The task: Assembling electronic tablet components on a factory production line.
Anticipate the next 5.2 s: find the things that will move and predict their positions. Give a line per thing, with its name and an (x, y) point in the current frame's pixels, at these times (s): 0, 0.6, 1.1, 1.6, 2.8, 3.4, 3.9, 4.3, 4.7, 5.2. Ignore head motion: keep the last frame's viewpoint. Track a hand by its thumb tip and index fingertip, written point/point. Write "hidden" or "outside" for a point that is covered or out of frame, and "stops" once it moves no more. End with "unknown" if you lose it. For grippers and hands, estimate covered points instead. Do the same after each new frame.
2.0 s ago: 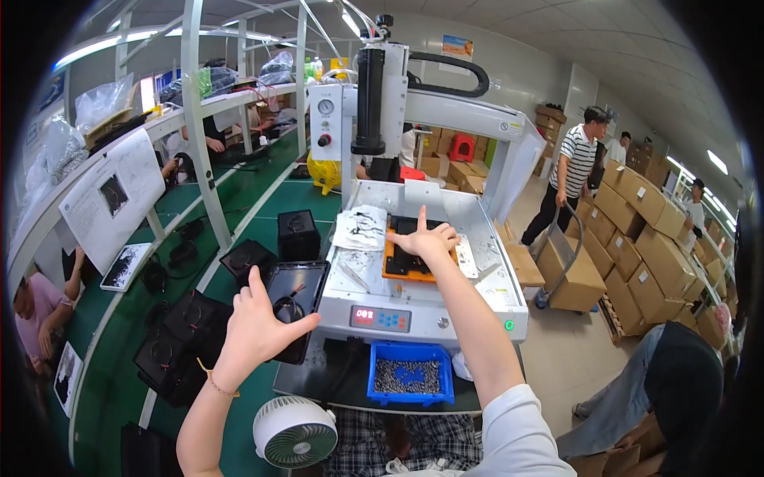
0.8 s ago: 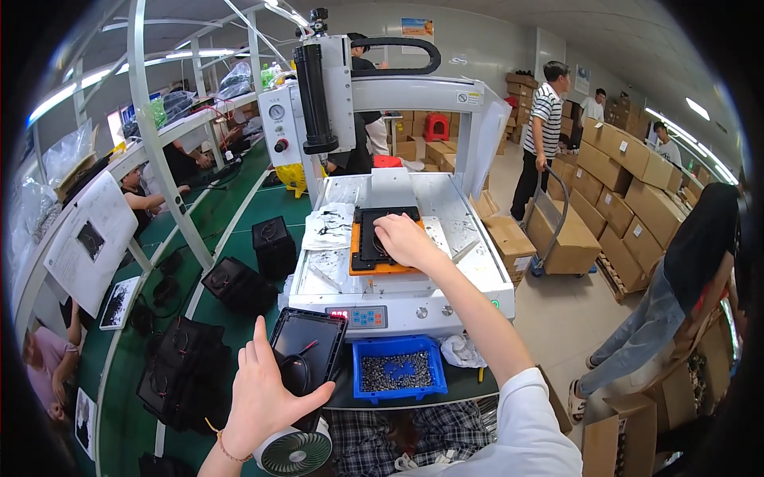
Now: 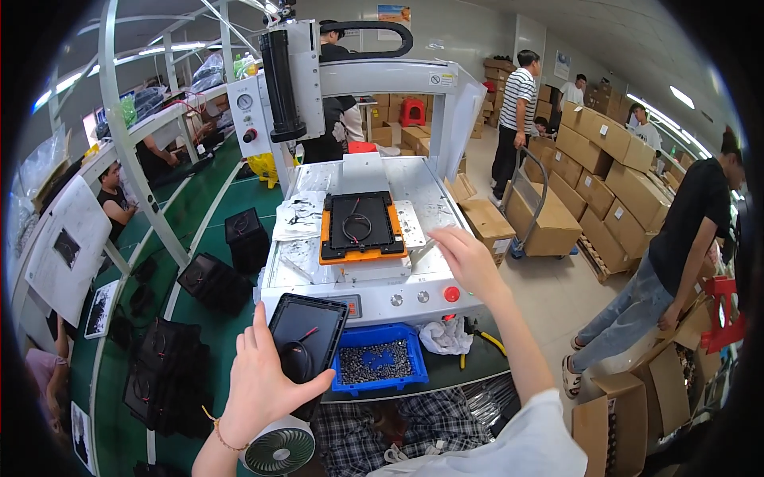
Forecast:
black tablet housing with cable: (303, 348) (296, 359) (296, 366) (314, 355) (342, 392) (346, 400) (282, 396) (286, 401) (294, 406) (298, 412)
left hand: (327, 376)/(253, 308) (327, 393)/(249, 325) (323, 396)/(243, 329) (337, 391)/(264, 321) (270, 407)/(315, 376) (310, 413)/(355, 387) (268, 428)/(305, 365) (294, 445)/(302, 359) (310, 439)/(305, 365) (331, 452)/(311, 372)
right hand: (439, 248)/(433, 234) (355, 213)/(359, 210) (382, 189)/(379, 185) (472, 310)/(472, 291) (399, 362)/(379, 366) (365, 420)/(348, 421) (385, 427)/(374, 429) (376, 439)/(365, 432) (373, 436)/(375, 432) (374, 435)/(373, 433)

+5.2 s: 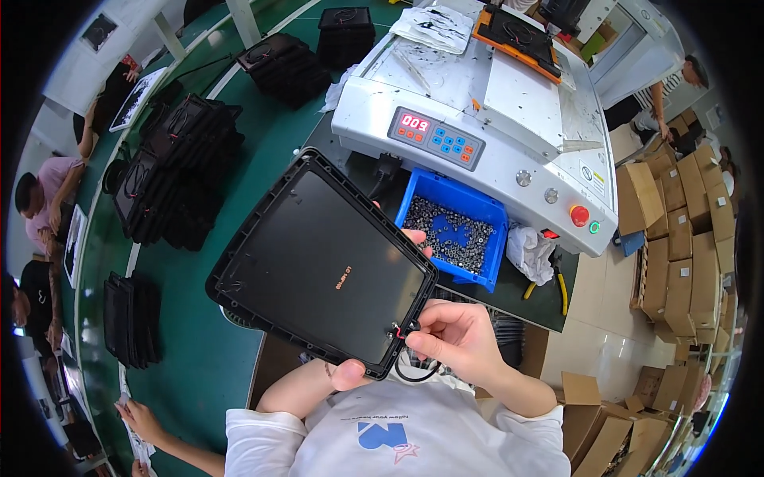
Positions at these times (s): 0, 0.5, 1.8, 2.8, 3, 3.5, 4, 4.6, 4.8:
black tablet housing with cable: (323, 267) (282, 309) (185, 399) hidden hidden hidden hidden hidden hidden
black tablet housing with cable: (271, 54) (271, 54) (271, 54) (271, 54) (271, 54) (271, 54) (271, 54) (254, 60) (256, 55)
left hand: (355, 373)/(369, 211) (329, 405)/(347, 248) (139, 300)/(138, 283) (403, 319)/(411, 311) (405, 302)/(410, 297) (412, 302)/(414, 304) (390, 345)/(405, 325) (293, 391)/(316, 366) (250, 387)/(280, 360)
right hand: (409, 342)/(407, 335) (396, 329)/(406, 328) (507, 267)/(497, 267) (460, 266)/(464, 262) (456, 266)/(458, 263) (467, 252)/(469, 243) (278, 74)/(271, 60) (275, 71)/(272, 60) (272, 45)/(270, 39)

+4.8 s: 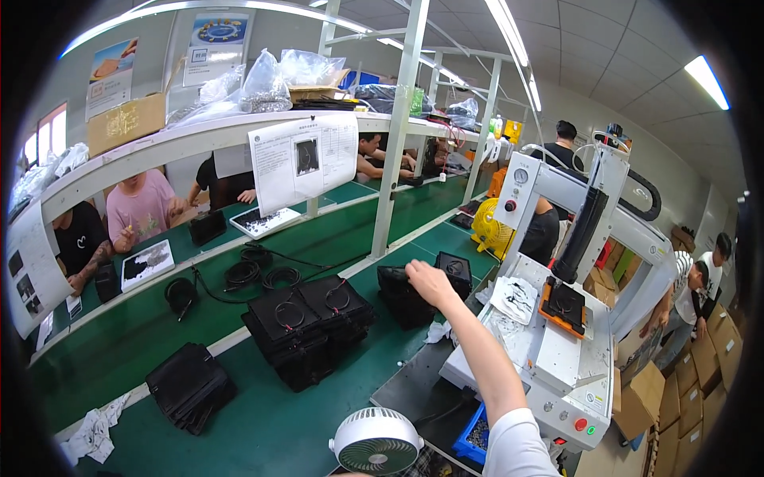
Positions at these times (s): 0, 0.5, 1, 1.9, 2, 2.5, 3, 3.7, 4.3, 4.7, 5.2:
black tablet housing with cable: (565, 305) (565, 305) (565, 305) (565, 305) (565, 305) (565, 305) (565, 305) (565, 305) (565, 305) (547, 329) (549, 305)
black tablet housing with cable: (399, 280) (436, 395) (440, 411) (456, 426) (458, 427) (459, 430) (458, 426) (466, 431) (510, 414) (627, 391) (619, 387)
left hand: outside (408, 417)/(407, 383) (422, 438)/(410, 402) (443, 453)/(425, 417) (445, 453)/(427, 418) (447, 457)/(432, 419) (448, 452)/(432, 417) (450, 451)/(434, 422) (485, 439)/(486, 409) (560, 324)/(533, 315) (577, 318)/(539, 283)
right hand: (411, 278)/(411, 272) (463, 435)/(460, 425) (486, 444)/(486, 438) (498, 469)/(502, 461) (492, 473)/(497, 465) outside/(476, 470) (484, 475)/(501, 442) (486, 469)/(504, 409) (494, 465)/(542, 387) (606, 422)/(649, 378) (603, 407)/(640, 376)

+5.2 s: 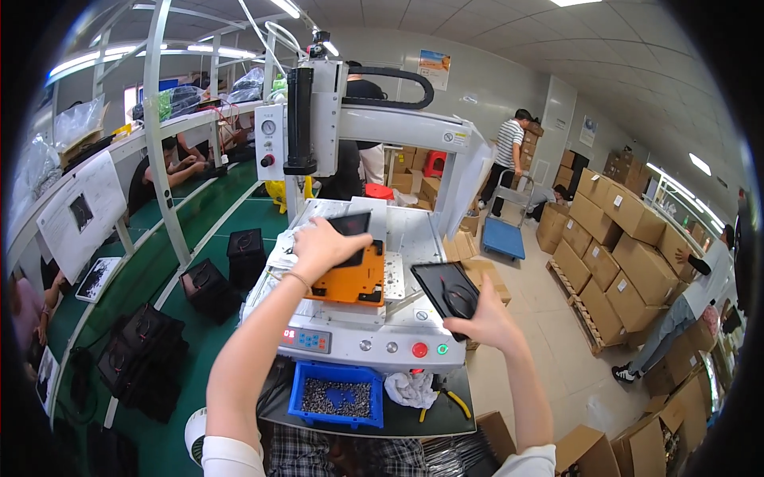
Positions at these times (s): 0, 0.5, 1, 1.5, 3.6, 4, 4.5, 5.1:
black tablet housing with cable: (343, 238) (226, 278) (221, 316) (228, 327) (341, 434) (343, 441) (275, 408) (284, 414)
black tablet housing with cable: (451, 297) (356, 262) (356, 263) (358, 264) (350, 234) stops
left hand: (364, 241)/(310, 223) (245, 295)/(193, 251) (236, 335)/(190, 281) (243, 349)/(197, 291) (291, 429)/(340, 424) (304, 437)/(351, 434) (240, 421)/(293, 386) (245, 428)/(298, 389)
right hand: (445, 324)/(487, 272) (327, 277)/(383, 243) (326, 269)/(381, 244) (324, 266)/(375, 240) (381, 428)/(370, 429) (347, 451)/(325, 448) (355, 468)/(336, 462) (334, 463)/(334, 464)

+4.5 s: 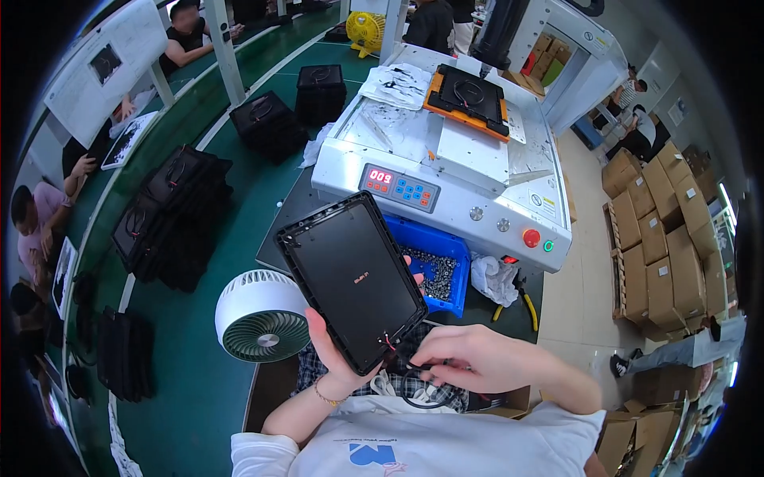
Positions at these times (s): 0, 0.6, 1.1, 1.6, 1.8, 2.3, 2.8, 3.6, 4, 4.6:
black tablet housing with cable: (353, 280) (358, 289) (361, 293) (359, 298) (356, 306) (186, 447) (165, 447) stops
black tablet housing with cable: (259, 112) (259, 112) (259, 112) (259, 112) (259, 112) (259, 112) (259, 112) (259, 112) (253, 103) (328, 259)
left hand: (306, 302)/(382, 251) (310, 311)/(386, 256) (317, 320)/(389, 263) (321, 338)/(388, 270) (302, 359)/(363, 274) outside/(174, 451) (149, 472)/(144, 467) (244, 134)/(241, 137) (234, 117)/(237, 118) (315, 365)/(297, 269)
right hand: (438, 374)/(416, 363) (405, 361)/(403, 361) (407, 358)/(402, 356) (407, 356)/(407, 357) (408, 357)/(406, 353) (389, 332)/(383, 337) (399, 317)/(395, 323) (423, 282)/(423, 275) (426, 269)/(423, 260) (469, 302)/(469, 294)

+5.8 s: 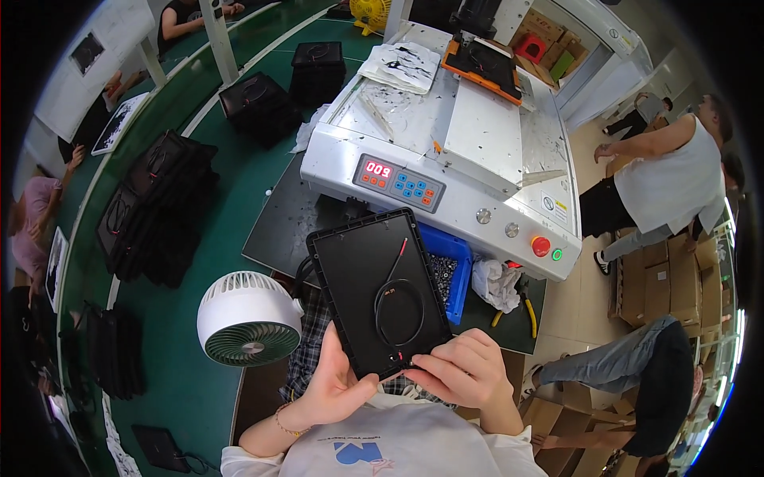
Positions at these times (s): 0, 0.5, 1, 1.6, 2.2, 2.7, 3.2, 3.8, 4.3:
black tablet housing with cable: (483, 64) (483, 64) (483, 64) (483, 64) (483, 64) (483, 64) (483, 64) (480, 110) (479, 86)
black tablet housing with cable: (380, 293) (378, 294) (365, 288) (370, 293) (379, 297) (410, 307) (505, 289) (571, 309) (571, 272)
left hand: (372, 379)/(357, 300) (369, 375)/(358, 301) (362, 371)/(338, 295) (364, 372)/(338, 300) (368, 377)/(349, 304) (406, 391)/(389, 318) (433, 271)/(440, 251) (518, 109)/(449, 63) (520, 102)/(448, 31)
right hand: (411, 373)/(419, 360) (409, 369)/(411, 359) (519, 352)/(520, 328) (495, 308)/(497, 303) (571, 328)/(561, 300) (400, 369)/(481, 274) (489, 351)/(575, 256) (557, 336)/(618, 294) (560, 298)/(625, 252)

